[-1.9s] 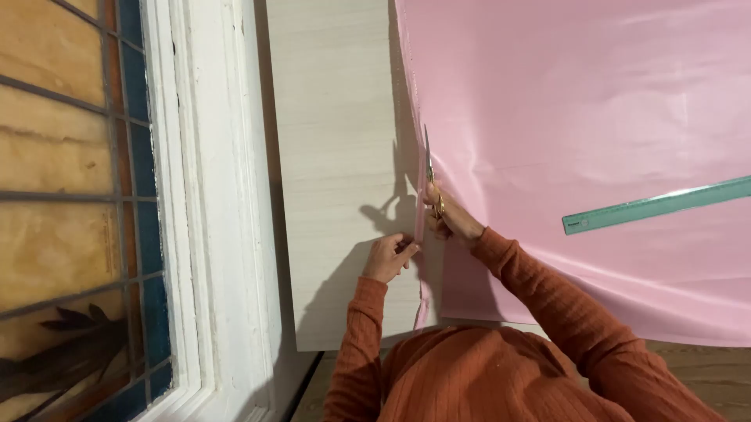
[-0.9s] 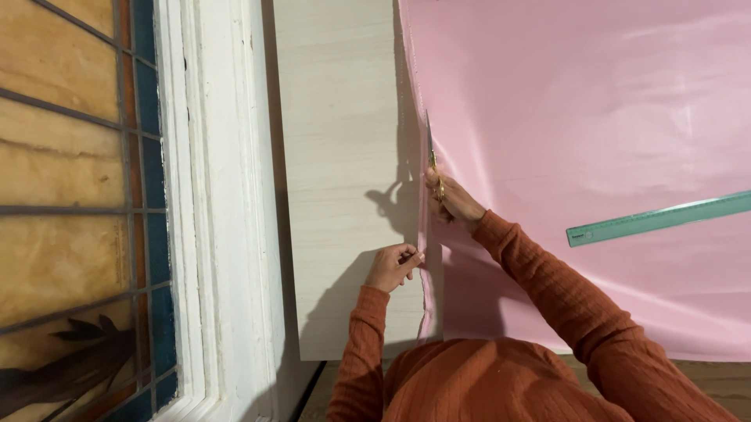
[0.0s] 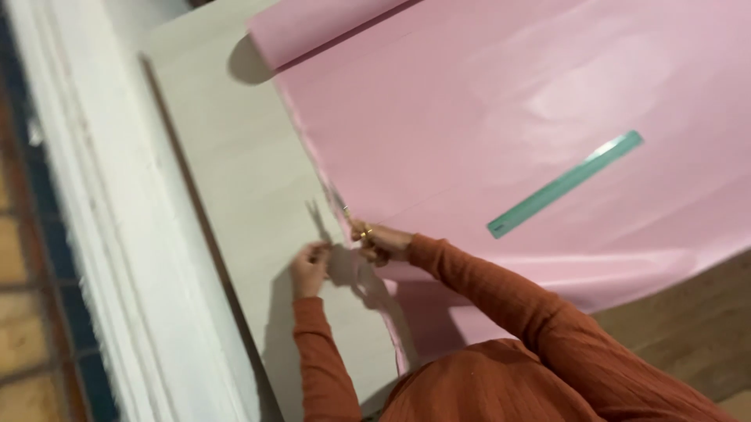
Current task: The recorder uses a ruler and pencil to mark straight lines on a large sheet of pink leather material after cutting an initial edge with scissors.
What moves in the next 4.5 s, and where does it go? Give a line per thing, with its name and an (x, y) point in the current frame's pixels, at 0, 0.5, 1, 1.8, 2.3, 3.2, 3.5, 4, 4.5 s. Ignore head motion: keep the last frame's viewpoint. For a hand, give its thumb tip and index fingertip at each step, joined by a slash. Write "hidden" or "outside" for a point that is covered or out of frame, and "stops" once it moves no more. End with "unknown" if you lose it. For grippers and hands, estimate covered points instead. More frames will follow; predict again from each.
gold-handled scissors: (351, 220) (356, 206) (401, 196) (395, 210) (382, 192) (378, 173) (377, 163) (371, 156) (370, 143)
thin pink leather strip: (350, 244) (335, 176) (358, 148) (357, 177) (365, 201) (367, 195) (365, 191) stops
left hand: (326, 247)/(327, 244) (320, 166)/(319, 171) (342, 141)/(337, 150) (347, 171)/(347, 173) (363, 176)/(363, 180) (367, 177)/(368, 181) (367, 178)/(368, 181) (367, 179)/(368, 183) (372, 182)/(370, 185)
right hand: (356, 216)/(359, 239) (360, 210)/(355, 235) (400, 201)/(403, 228) (402, 218)/(402, 244) (391, 198)/(382, 203) (380, 190)/(373, 192) (382, 176)/(382, 192) (371, 169)/(371, 184) (372, 150)/(377, 176)

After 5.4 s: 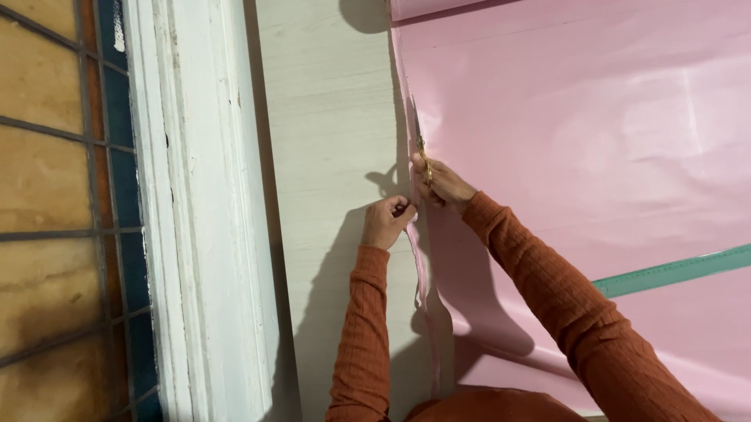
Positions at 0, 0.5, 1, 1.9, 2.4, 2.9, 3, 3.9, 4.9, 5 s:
gold-handled scissors: (421, 145) (421, 130) (420, 120) (418, 98) (419, 91) (421, 76) (423, 77) (444, 49) (563, 221) (591, 248)
thin pink leather strip: (413, 220) (414, 217) (416, 216) (417, 213) (420, 213) (422, 214) (422, 213) (409, 222) (355, 180) (359, 198)
left hand: (412, 208)/(410, 212) (416, 210)/(413, 212) (418, 210)/(414, 212) (419, 213)/(415, 216) (421, 213)/(418, 217) (422, 214)/(420, 216) (422, 213)/(420, 215) (411, 223)/(407, 226) (340, 176)/(345, 169) (338, 173)/(344, 189)
right hand: (422, 155)/(414, 174) (424, 131)/(423, 163) (421, 124)/(422, 154) (419, 95)/(420, 131) (413, 95)/(422, 122) (421, 73)/(425, 107) (422, 75)/(426, 107) (446, 49)/(447, 77) (544, 246)/(546, 235) (567, 265)/(568, 259)

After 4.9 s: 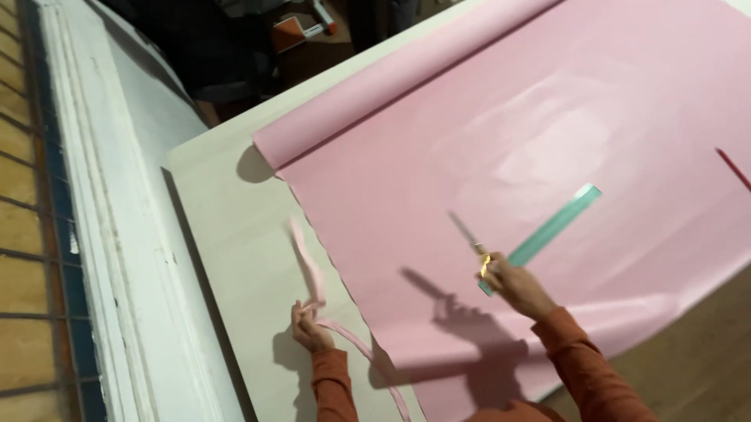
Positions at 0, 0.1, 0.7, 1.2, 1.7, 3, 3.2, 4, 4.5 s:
gold-handled scissors: (480, 250) (532, 254) (567, 273) (549, 345) stops
thin pink leather strip: (318, 309) (332, 321) (381, 359) (448, 384) outside hidden hidden hidden outside
left hand: (305, 313)/(306, 306) (304, 311)/(315, 321) (386, 377)/(380, 360) (441, 392)/(444, 383) outside outside outside outside outside
right hand: (482, 277)/(483, 266) (526, 279)/(529, 273) (563, 290)/(569, 289) (545, 405)/(544, 328) outside outside outside outside outside

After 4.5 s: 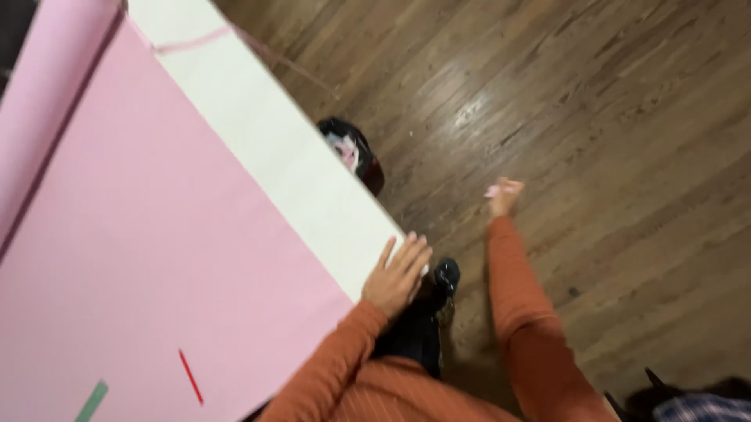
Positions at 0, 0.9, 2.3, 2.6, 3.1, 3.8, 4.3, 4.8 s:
red pencil: (191, 376) (191, 376) (191, 376) (191, 376) (192, 405) outside outside outside
left hand: (419, 275)/(428, 248) (418, 279)/(426, 251) outside outside outside (208, 420)/outside (217, 413)/outside (213, 405)/outside
right hand: (503, 174)/(506, 179) (522, 250)/(527, 259) (252, 403)/(260, 395) outside (223, 390)/(236, 370) (222, 374)/(234, 361) (222, 358)/(237, 343) (221, 343)/(244, 354)

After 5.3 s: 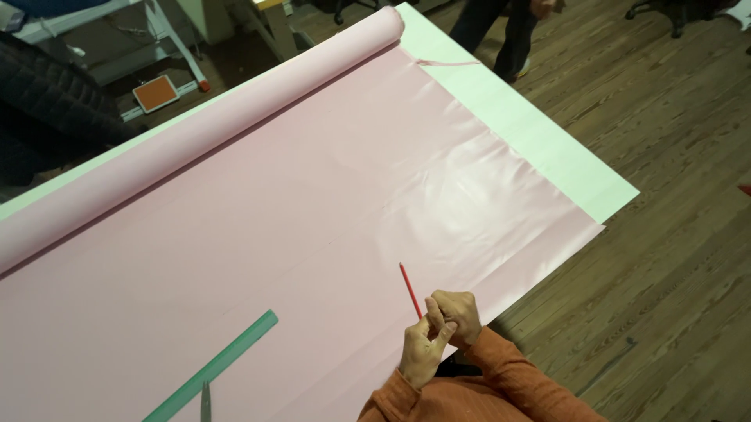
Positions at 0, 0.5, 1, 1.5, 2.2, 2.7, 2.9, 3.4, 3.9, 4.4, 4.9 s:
gold-handled scissors: (205, 408) (205, 408) (205, 408) (205, 408) (205, 408) (205, 408) (205, 408) (205, 408) (205, 408) outside (210, 381)
left hand: (452, 321)/(452, 320) (468, 306)/(463, 296) (501, 337)/(464, 265) (509, 339)/(492, 312) (495, 332)/(492, 315) (496, 331)/(493, 316) (501, 326)/(506, 293) (495, 323)/(485, 296) (293, 378)/(278, 385) outside (222, 391)/(200, 376)
right hand: (425, 297)/(437, 314) (443, 276)/(452, 298) (437, 288)/(421, 271) (501, 335)/(459, 334) (505, 329)/(465, 298) (488, 319)/(446, 297) (488, 293)/(465, 250) (500, 266)/(485, 289) (398, 293)/(404, 282) (416, 286)/(424, 268) (431, 288)/(440, 285)

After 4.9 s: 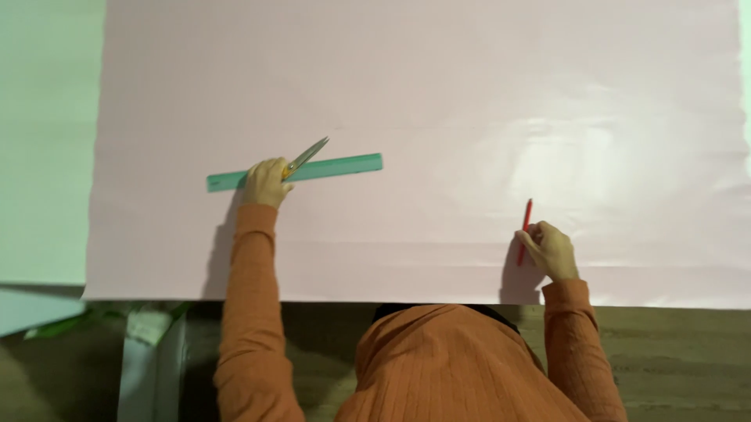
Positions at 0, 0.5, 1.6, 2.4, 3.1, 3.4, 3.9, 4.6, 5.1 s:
gold-handled scissors: (291, 168) (372, 167) (664, 238) (741, 253) outside (742, 233) (710, 239) (649, 231) (636, 221)
green plastic ruler: (296, 172) (344, 185) (611, 235) (626, 235) (626, 235) (596, 222) (432, 213) (431, 206) (431, 206)
red pencil: (524, 231) (540, 223) (632, 181) stops
left hand: (293, 182)/(284, 157) (305, 199)/(301, 176) (546, 244)/(539, 233) (564, 256)/(561, 240) (589, 265)/(579, 237) (567, 255)/(551, 230) (427, 214)/(435, 200) (419, 230)/(395, 206) (423, 233)/(399, 206)
right hand: (521, 235)/(529, 238) (529, 226)/(539, 228) (563, 244)/(567, 233) (561, 246)/(569, 239) (595, 235)/(594, 227) (628, 231)/(612, 223) (699, 272)/(657, 225) (631, 230)/(603, 225) (581, 241)/(553, 235)

